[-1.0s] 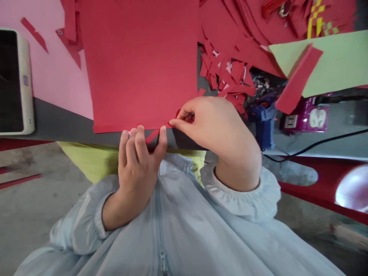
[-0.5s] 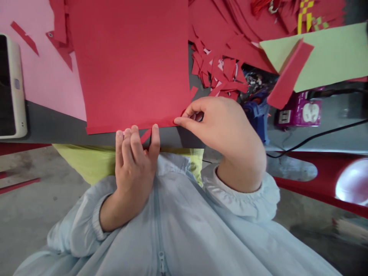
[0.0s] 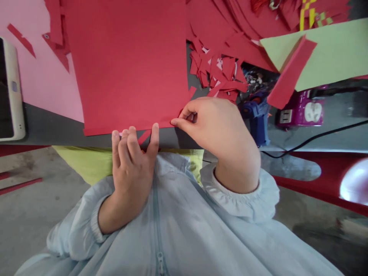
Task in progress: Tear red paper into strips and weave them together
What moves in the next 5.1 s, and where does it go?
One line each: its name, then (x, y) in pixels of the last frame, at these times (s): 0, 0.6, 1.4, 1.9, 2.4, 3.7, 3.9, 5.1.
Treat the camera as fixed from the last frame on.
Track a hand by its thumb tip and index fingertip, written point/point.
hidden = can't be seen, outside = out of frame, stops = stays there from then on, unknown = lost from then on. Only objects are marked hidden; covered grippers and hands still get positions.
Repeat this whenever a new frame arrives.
left hand: (142, 148)/(158, 125) (160, 152)/(166, 126) (158, 149)/(170, 127) (159, 147)/(178, 125) (160, 147)/(180, 124) (159, 146)/(169, 121) (159, 146)/(171, 123) (160, 149)/(175, 123)
right hand: (175, 120)/(180, 126) (173, 119)/(178, 125) (184, 118)/(189, 126) (207, 123)/(198, 126) (193, 122)/(189, 127) (189, 117)/(189, 126) (187, 117)/(189, 125) (199, 133)/(188, 127)

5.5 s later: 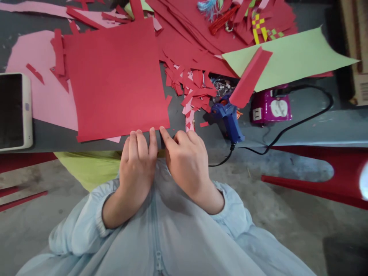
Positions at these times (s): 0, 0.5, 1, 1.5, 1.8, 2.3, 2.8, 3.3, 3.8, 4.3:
large red paper sheet: (116, 80) (116, 81) (116, 84) (115, 86) (114, 88) (114, 88) (116, 87) (117, 85) (116, 86) (114, 89)
left hand: (148, 150)/(153, 131) (152, 148)/(163, 130) (137, 151)/(140, 134) (116, 155)/(114, 136) (105, 158)/(103, 139) (99, 161)/(96, 139) (125, 154)/(125, 134) (162, 149)/(166, 132) (122, 156)/(126, 136) (94, 163)/(95, 139)
right hand: (169, 142)/(161, 128) (171, 144)/(168, 128) (169, 146)/(168, 131) (168, 146)/(169, 132) (169, 146)/(171, 132) (169, 146)/(170, 131) stops

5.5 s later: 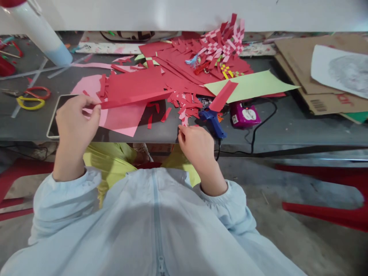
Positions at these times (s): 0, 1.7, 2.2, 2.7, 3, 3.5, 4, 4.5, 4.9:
large red paper sheet: (136, 87) outside (96, 101) (138, 143) (141, 128) (144, 133) (147, 141) (146, 140) (141, 141)
right hand: (182, 132)/(180, 132) (190, 131)/(193, 137) (190, 131)/(193, 139) (183, 104)/(181, 110) (147, 107)/(146, 110) (148, 116)/(147, 116) (142, 123)/(143, 123) (143, 119)/(143, 119) (144, 119)/(139, 126)

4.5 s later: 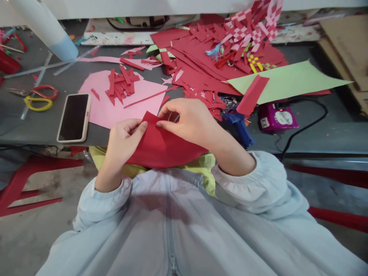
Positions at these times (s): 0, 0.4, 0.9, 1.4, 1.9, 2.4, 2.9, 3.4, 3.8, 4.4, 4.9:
large red paper sheet: (163, 147) (159, 149) (155, 155) (159, 150) (165, 148) (157, 148) (156, 149) (158, 148) (163, 146) (163, 149) (164, 150)
left hand: (146, 124)/(149, 130) (143, 125)/(148, 131) (148, 130)/(148, 132) (139, 126)/(139, 128) (141, 131)/(140, 128) (131, 131)/(129, 127) (127, 132)/(124, 128) (126, 134)/(128, 130) (146, 124)/(146, 125) (144, 130)/(148, 131) (161, 128)/(155, 128)
right hand: (160, 123)/(160, 123) (164, 125)/(157, 131) (160, 132)/(156, 140) (176, 136)/(174, 133) (177, 126)/(173, 130) (182, 135)/(180, 134) (190, 132)/(174, 133) (188, 132)/(177, 132) (181, 121)/(172, 121) (176, 123)/(173, 128) (176, 127)/(175, 131)

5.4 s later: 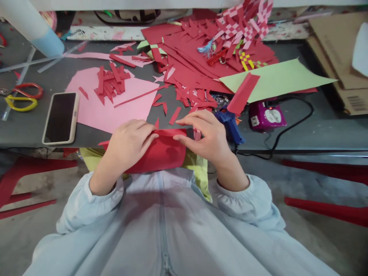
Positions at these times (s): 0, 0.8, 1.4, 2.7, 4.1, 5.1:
large red paper sheet: (156, 153) (163, 156) (165, 153) (159, 150) (159, 161) (161, 159)
left hand: (156, 134)/(153, 134) (162, 146)/(159, 142) (159, 143)/(160, 147) (121, 138)/(119, 135) (153, 137)/(157, 137) (151, 136)/(155, 141)
right hand: (172, 138)/(175, 126) (175, 142)/(174, 143) (179, 135)/(176, 142) (200, 129)/(197, 129) (162, 133)/(160, 134) (155, 136)/(159, 136)

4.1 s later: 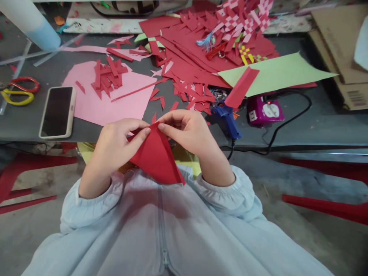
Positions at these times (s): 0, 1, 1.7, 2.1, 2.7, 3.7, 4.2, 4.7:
large red paper sheet: (154, 155) (156, 152) (158, 154) (161, 153) (163, 153) (164, 155) stops
left hand: (148, 130)/(152, 131) (147, 129)/(150, 135) (153, 135)/(151, 140) (151, 135)/(150, 138) (154, 136)/(147, 146) (156, 139)/(150, 147) (155, 141)/(149, 148) (158, 142)/(148, 148)
right hand: (157, 127)/(155, 128) (149, 129)/(154, 129) (151, 129)/(155, 130) (149, 128)/(153, 128) (148, 130)/(153, 131) (152, 132)/(154, 136) (150, 132)/(153, 135) (153, 135)/(158, 139)

